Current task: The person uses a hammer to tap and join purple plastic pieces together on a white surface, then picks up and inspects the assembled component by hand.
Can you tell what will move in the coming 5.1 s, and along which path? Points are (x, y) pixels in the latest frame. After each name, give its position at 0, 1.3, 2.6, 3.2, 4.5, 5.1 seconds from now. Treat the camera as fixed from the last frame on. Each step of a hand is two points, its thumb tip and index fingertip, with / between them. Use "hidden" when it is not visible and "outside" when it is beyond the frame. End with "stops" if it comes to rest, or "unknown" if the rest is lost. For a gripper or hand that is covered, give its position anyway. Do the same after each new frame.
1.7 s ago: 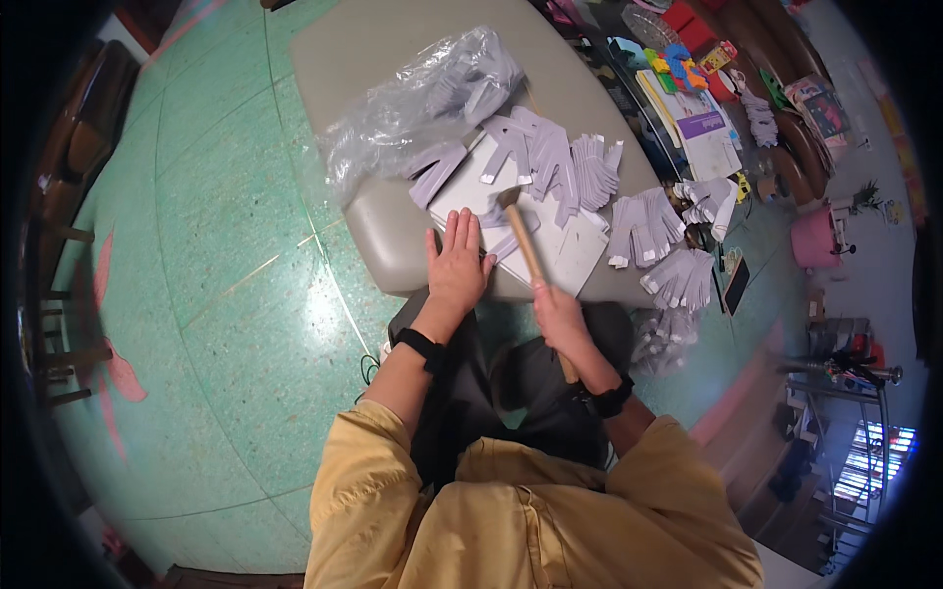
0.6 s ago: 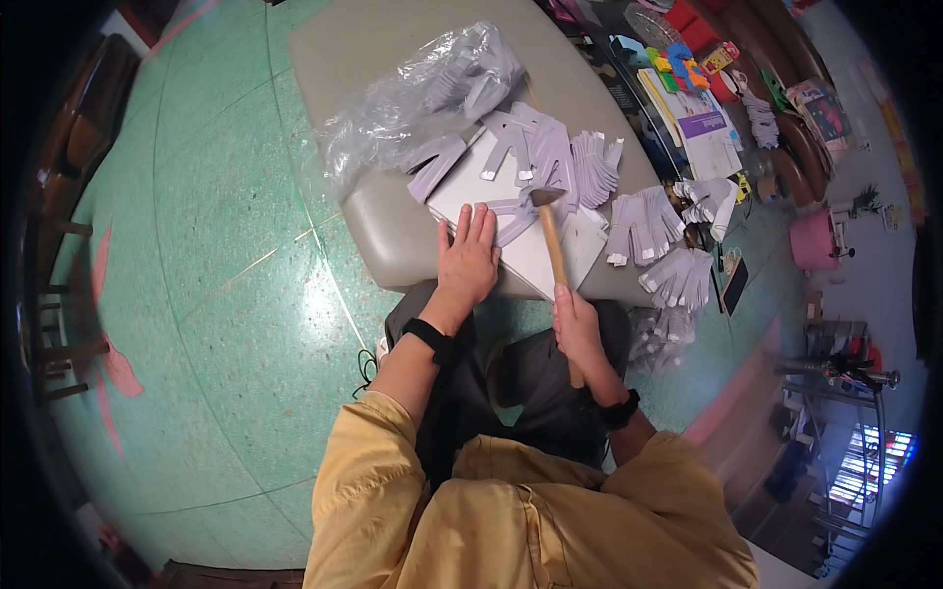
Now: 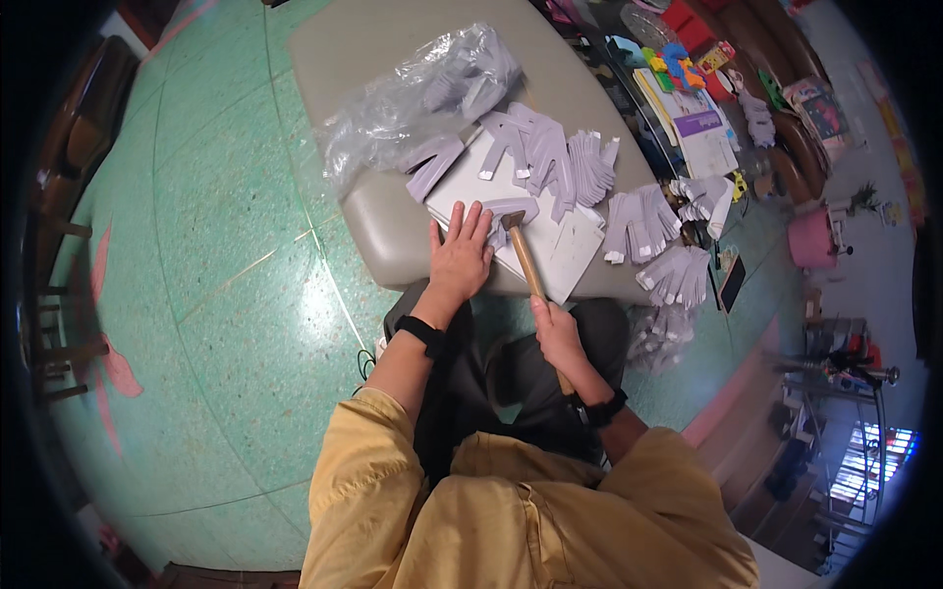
wooden-handled hammer: (533, 280) (534, 246) (541, 274) (550, 256) (548, 266) (540, 280)
right hand: (533, 299)/(536, 318) (535, 267)/(534, 292) (540, 301)/(538, 323) (550, 276)/(546, 303) (550, 282)/(544, 309) (543, 301)/(540, 322)

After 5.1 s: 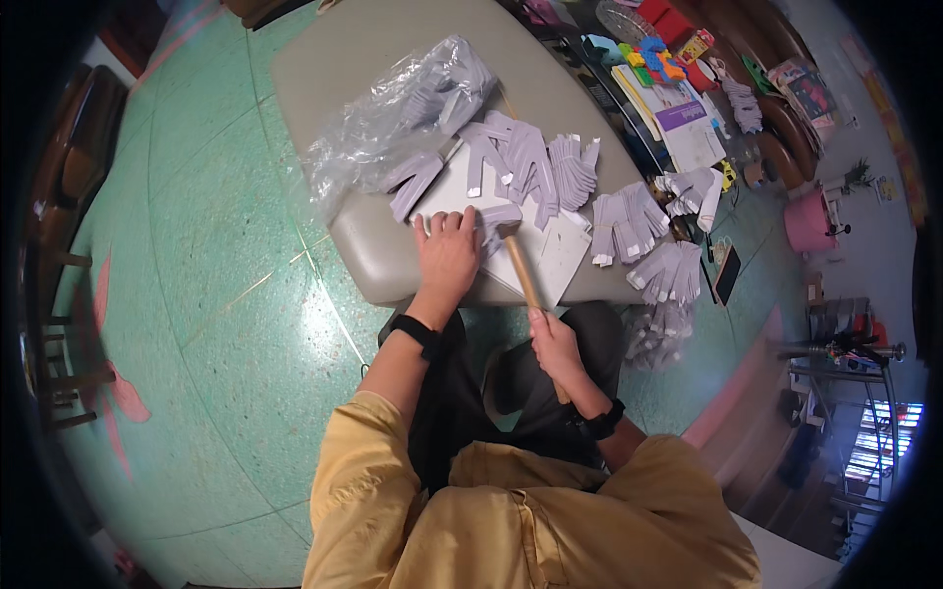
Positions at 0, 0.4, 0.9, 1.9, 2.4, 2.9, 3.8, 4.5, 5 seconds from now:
wooden-handled hammer: (529, 292) (550, 272) (540, 277) stops
purple V-shaped piece: (500, 218) (491, 234) (522, 306) (506, 339) stops
left hand: (470, 236)/(470, 211) (474, 247)/(469, 243) (505, 328)/(509, 318) (511, 351)/(513, 354) (514, 358)/(514, 362) (511, 363)/(512, 365) (518, 364)/(519, 369) (514, 355)/(515, 356) (516, 359)/(519, 357)
right hand: (533, 312)/(532, 332) (542, 313)/(557, 295) (536, 323)/(533, 314) (539, 368)/(529, 366) (532, 372)/(525, 371) (527, 374)/(531, 369) (531, 369)/(536, 368) (535, 352)/(528, 345) (530, 354)/(525, 345)

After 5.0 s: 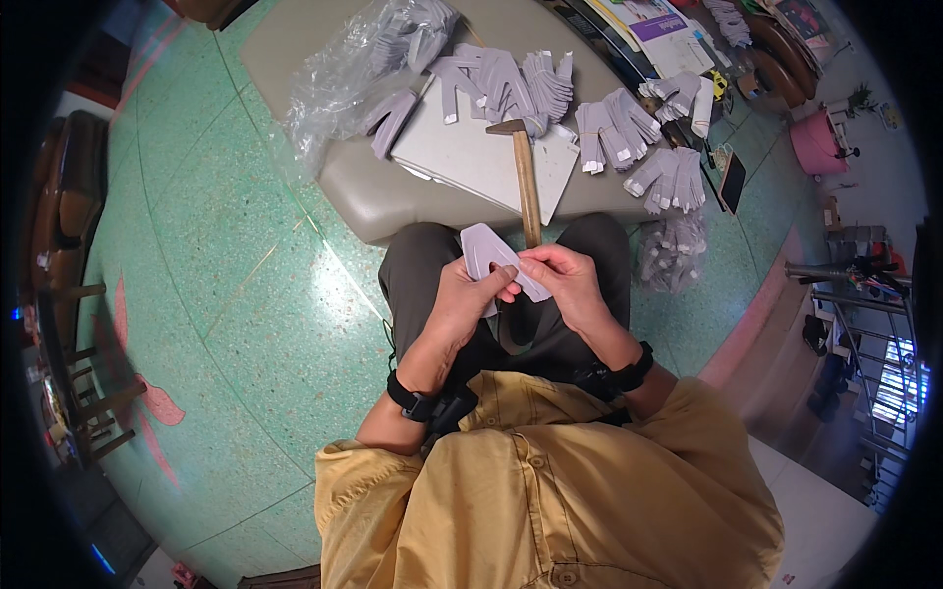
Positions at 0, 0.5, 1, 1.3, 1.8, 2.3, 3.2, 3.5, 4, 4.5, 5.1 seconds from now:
wooden-handled hammer: (528, 188) (528, 188) (528, 188) (528, 188) (540, 189) (539, 203) (512, 202) (527, 195) (504, 188) (522, 199) (507, 204)
purple V-shaped piece: (491, 252) (487, 255) (481, 254) (483, 245) (470, 176) (472, 177) (476, 172) (476, 168) (471, 165) (475, 164) (470, 172)
left hand: (511, 270)/(515, 269) (507, 255)/(508, 267) (494, 246)/(494, 254) (489, 236)/(488, 239) (460, 169)/(445, 164) (461, 175)/(457, 166) (459, 165)/(465, 157) (457, 166)/(463, 157) (459, 172)/(451, 152) (458, 168)/(458, 162) (453, 173)/(452, 168)
right hand: (525, 263)/(519, 256) (523, 270)/(524, 266) (521, 278)/(519, 276) (522, 268)/(521, 274) (531, 202)/(545, 204) (534, 218)/(539, 233) (508, 214)/(507, 208) (517, 209)/(519, 227) (497, 204)/(506, 224) (513, 212)/(519, 228) (503, 227)/(515, 247)

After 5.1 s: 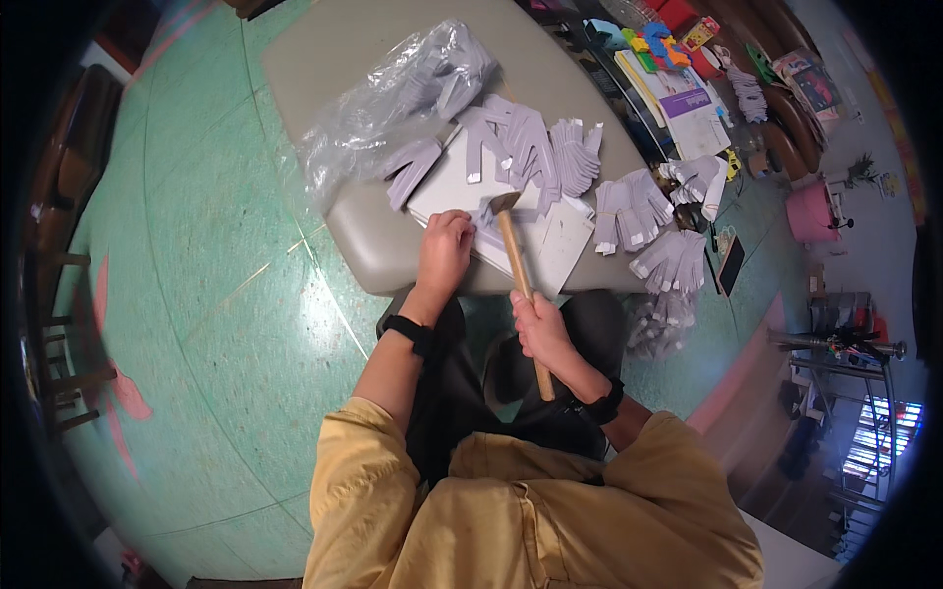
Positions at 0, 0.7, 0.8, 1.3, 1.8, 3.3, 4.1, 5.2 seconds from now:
wooden-handled hammer: (520, 275) (579, 277) (581, 273) (571, 267) (547, 286) (577, 287) (536, 228) (552, 275)
purple V-shaped piece: (485, 233) (513, 220) (508, 229) (523, 238) (522, 239) (473, 157) stops
purple V-shaped piece: (417, 162) (417, 162) (417, 162) (417, 162) (417, 162) hidden (503, 213) (519, 214)
left hand: (469, 232)/(468, 227) (518, 257)/(522, 236) (522, 287)/(526, 259) (496, 266)/(483, 230) (501, 266)/(497, 231) (430, 192)/(418, 177) (489, 255)/(487, 250) (493, 246)/(483, 211)
right hand: (511, 296)/(519, 316) (568, 295)/(565, 315) (567, 297)/(564, 314) (563, 287)/(559, 309) (533, 301)/(534, 320) (571, 298)/(568, 320) (531, 240)/(532, 265) (548, 286)/(547, 307)

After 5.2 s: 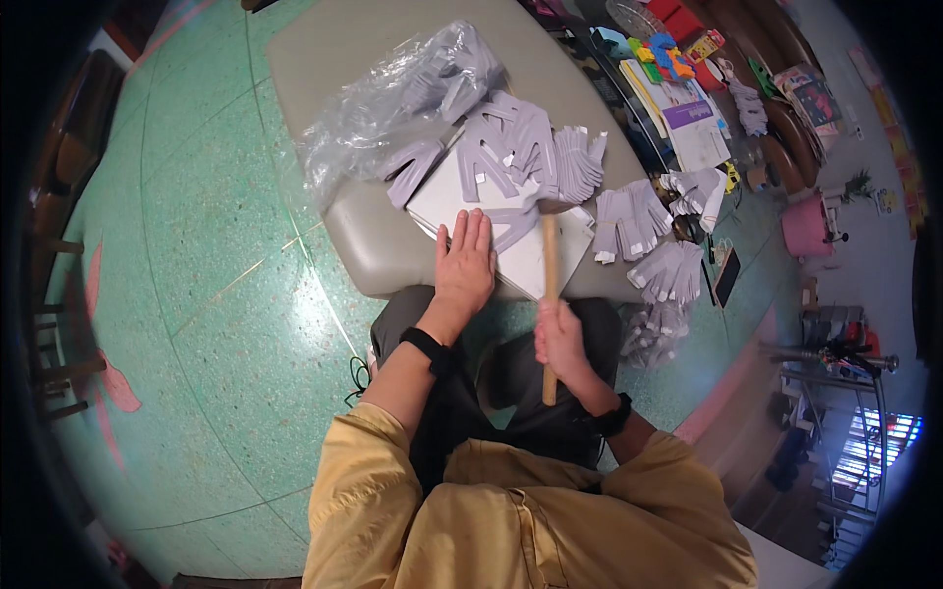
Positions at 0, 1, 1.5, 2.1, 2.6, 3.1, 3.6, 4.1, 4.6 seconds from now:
wooden-handled hammer: (551, 283) (534, 291) (574, 256) (568, 266) (581, 247) (565, 243) (561, 242) (567, 253) (562, 271)
right hand: (545, 294)/(543, 315) (542, 302)/(532, 335) (584, 286)/(594, 303) (584, 281)/(595, 295) (580, 268)/(586, 286) (570, 266)/(580, 280) (571, 269)/(583, 280) (582, 275)/(597, 287) (577, 290)/(593, 299)

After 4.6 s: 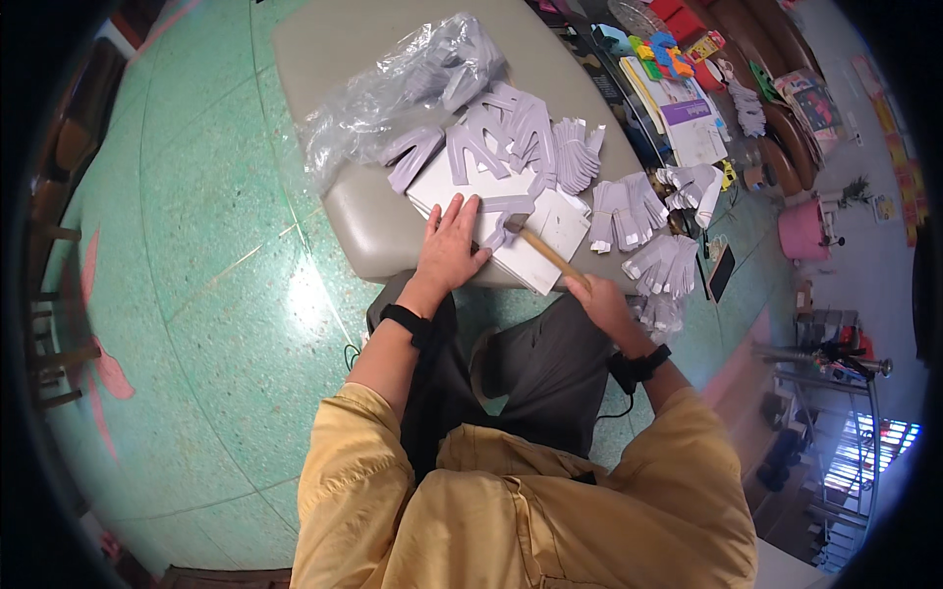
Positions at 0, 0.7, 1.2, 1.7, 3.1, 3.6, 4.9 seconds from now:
wooden-handled hammer: (557, 261) (566, 251) (558, 235) (540, 242) (556, 256) (578, 251) (549, 268)
right hand: (571, 279)/(587, 288) (570, 275)/(583, 286) (570, 259)/(583, 274) (552, 260)/(568, 277) (569, 283)/(588, 295) (586, 272)/(598, 287) (561, 293)/(583, 303)

